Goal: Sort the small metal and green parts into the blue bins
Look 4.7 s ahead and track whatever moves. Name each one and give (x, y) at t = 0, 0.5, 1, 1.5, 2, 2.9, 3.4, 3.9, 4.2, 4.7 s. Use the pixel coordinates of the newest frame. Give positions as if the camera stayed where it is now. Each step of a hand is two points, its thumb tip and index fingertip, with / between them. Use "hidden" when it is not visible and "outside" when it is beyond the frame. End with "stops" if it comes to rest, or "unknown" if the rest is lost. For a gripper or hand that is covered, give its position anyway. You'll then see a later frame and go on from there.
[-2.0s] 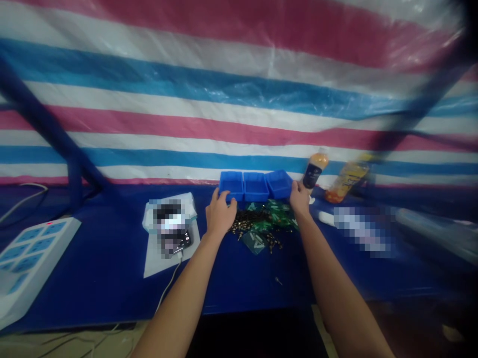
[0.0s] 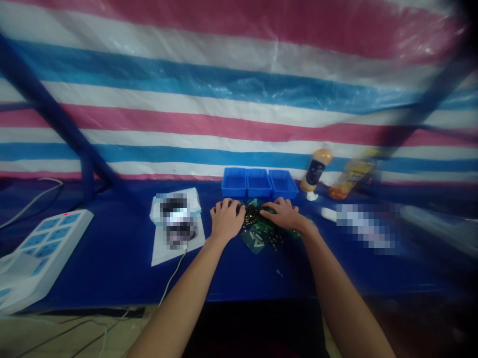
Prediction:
left hand: (243, 206)/(241, 207) (245, 207)/(246, 203) (242, 204)/(242, 204) (243, 203)/(241, 204) (247, 204)/(242, 204) (255, 195)/(245, 187) (256, 198)/(246, 187) (259, 199)/(251, 189) (258, 193)/(255, 185) (261, 199)/(261, 199)

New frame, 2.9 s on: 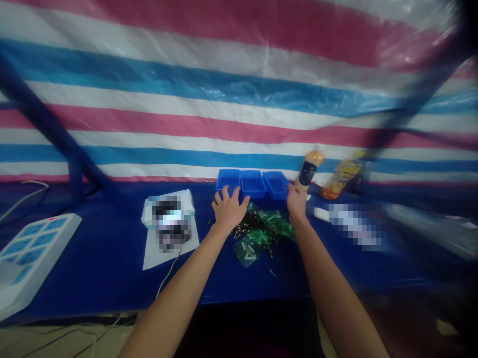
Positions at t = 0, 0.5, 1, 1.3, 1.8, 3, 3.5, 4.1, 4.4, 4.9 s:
left hand: (249, 196)/(240, 189) (250, 199)/(241, 188) (253, 200)/(245, 190) (252, 194)/(249, 186) (254, 200)/(255, 200) (252, 205)/(242, 197) (250, 203)/(244, 200) (246, 202)/(242, 198) (227, 201)/(232, 200) (239, 210)/(241, 208)

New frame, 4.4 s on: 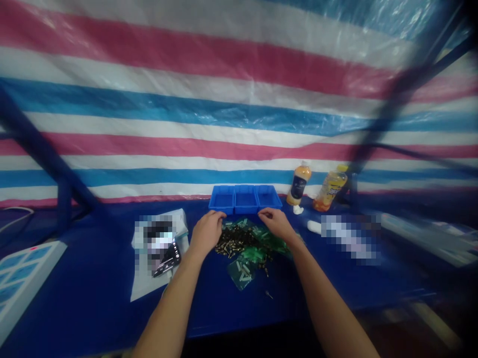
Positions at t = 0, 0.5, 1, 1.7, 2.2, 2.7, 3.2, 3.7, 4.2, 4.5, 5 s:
left hand: (221, 218)/(227, 216) (233, 227)/(235, 225) (237, 225)/(238, 225) (245, 229)/(245, 228) (237, 215)/(239, 217) (242, 232)/(244, 227) (243, 233)/(245, 231) (242, 232)/(243, 234) (243, 233)/(242, 233) (242, 232)/(242, 234) (237, 223)/(237, 226)
right hand: (260, 214)/(259, 215) (245, 231)/(242, 229) (246, 231)/(246, 232) (249, 226)/(246, 228) (267, 203)/(271, 215) (276, 198)/(272, 199) (266, 217)/(264, 214) (266, 217)/(264, 218) (256, 212)/(256, 210) (265, 201)/(268, 209) (247, 225)/(244, 219)

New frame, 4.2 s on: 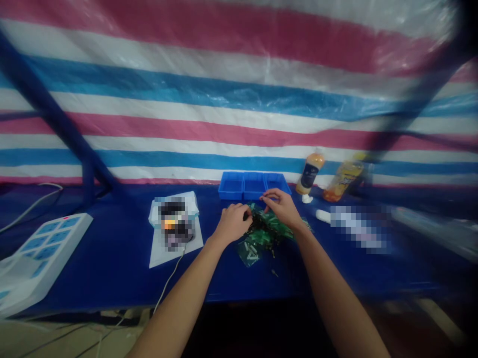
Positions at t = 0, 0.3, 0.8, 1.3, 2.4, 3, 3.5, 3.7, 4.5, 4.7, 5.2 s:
left hand: (250, 217)/(250, 218) (250, 217)/(249, 218) (245, 208)/(245, 210) (248, 202)/(245, 208) (246, 218)/(248, 214) (245, 210)/(250, 210) (249, 206)/(249, 203) (247, 203)/(246, 201) (237, 208)/(241, 206) (240, 220)/(244, 214) (243, 216)/(245, 218)
right hand: (264, 197)/(265, 196) (274, 187)/(277, 196) (255, 209)/(252, 204) (255, 205)/(253, 207) (281, 188)/(279, 190) (261, 200)/(259, 198) (248, 210)/(247, 209) (251, 205)/(249, 205) (296, 182)/(296, 182) (282, 188)/(280, 187) (248, 218)/(247, 218)

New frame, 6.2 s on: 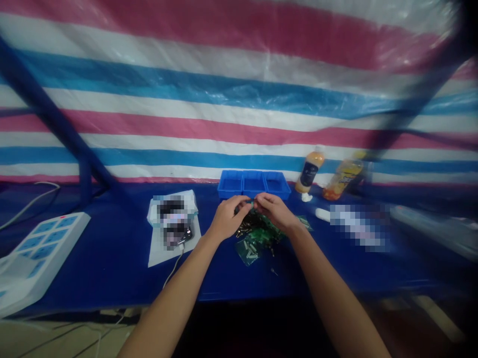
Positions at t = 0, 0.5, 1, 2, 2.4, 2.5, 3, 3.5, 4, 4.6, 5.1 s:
left hand: (250, 205)/(251, 202) (248, 206)/(250, 207) (245, 219)/(248, 218) (249, 205)/(248, 212) (247, 203)/(246, 211) (248, 203)/(247, 211) (242, 198)/(248, 206) (248, 205)/(248, 209) (245, 219)/(248, 216) (244, 218)/(246, 219) (254, 216)/(252, 212)
right hand: (259, 197)/(257, 204) (278, 185)/(276, 189) (255, 218)/(252, 216) (248, 208)/(248, 208) (252, 205)/(248, 207) (252, 205)/(250, 207) (275, 186)/(274, 191) (332, 184)/(306, 192) (258, 209)/(256, 211) (253, 220)/(250, 220) (256, 205)/(256, 208)

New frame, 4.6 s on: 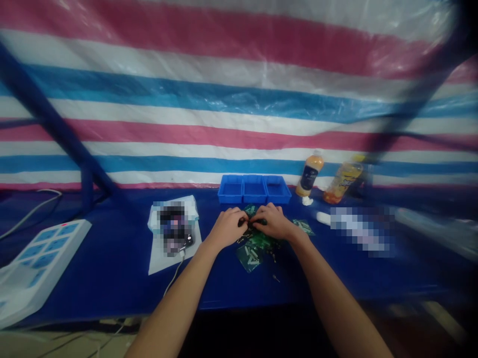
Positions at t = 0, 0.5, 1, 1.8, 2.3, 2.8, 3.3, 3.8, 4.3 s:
left hand: (246, 223)/(248, 223) (255, 221)/(253, 217) (248, 208)/(250, 204) (246, 212)/(248, 211) (246, 214)/(249, 213) (248, 212)/(250, 212) (250, 210)/(250, 213) (242, 202)/(247, 208) (243, 203)/(247, 209)
right hand: (255, 224)/(252, 224) (257, 210)/(257, 212) (276, 196)/(275, 201) (263, 209)/(262, 210) (259, 216)/(258, 216) (257, 210)/(255, 209) (251, 212)/(248, 211) (264, 198)/(264, 209) (270, 201)/(268, 202)

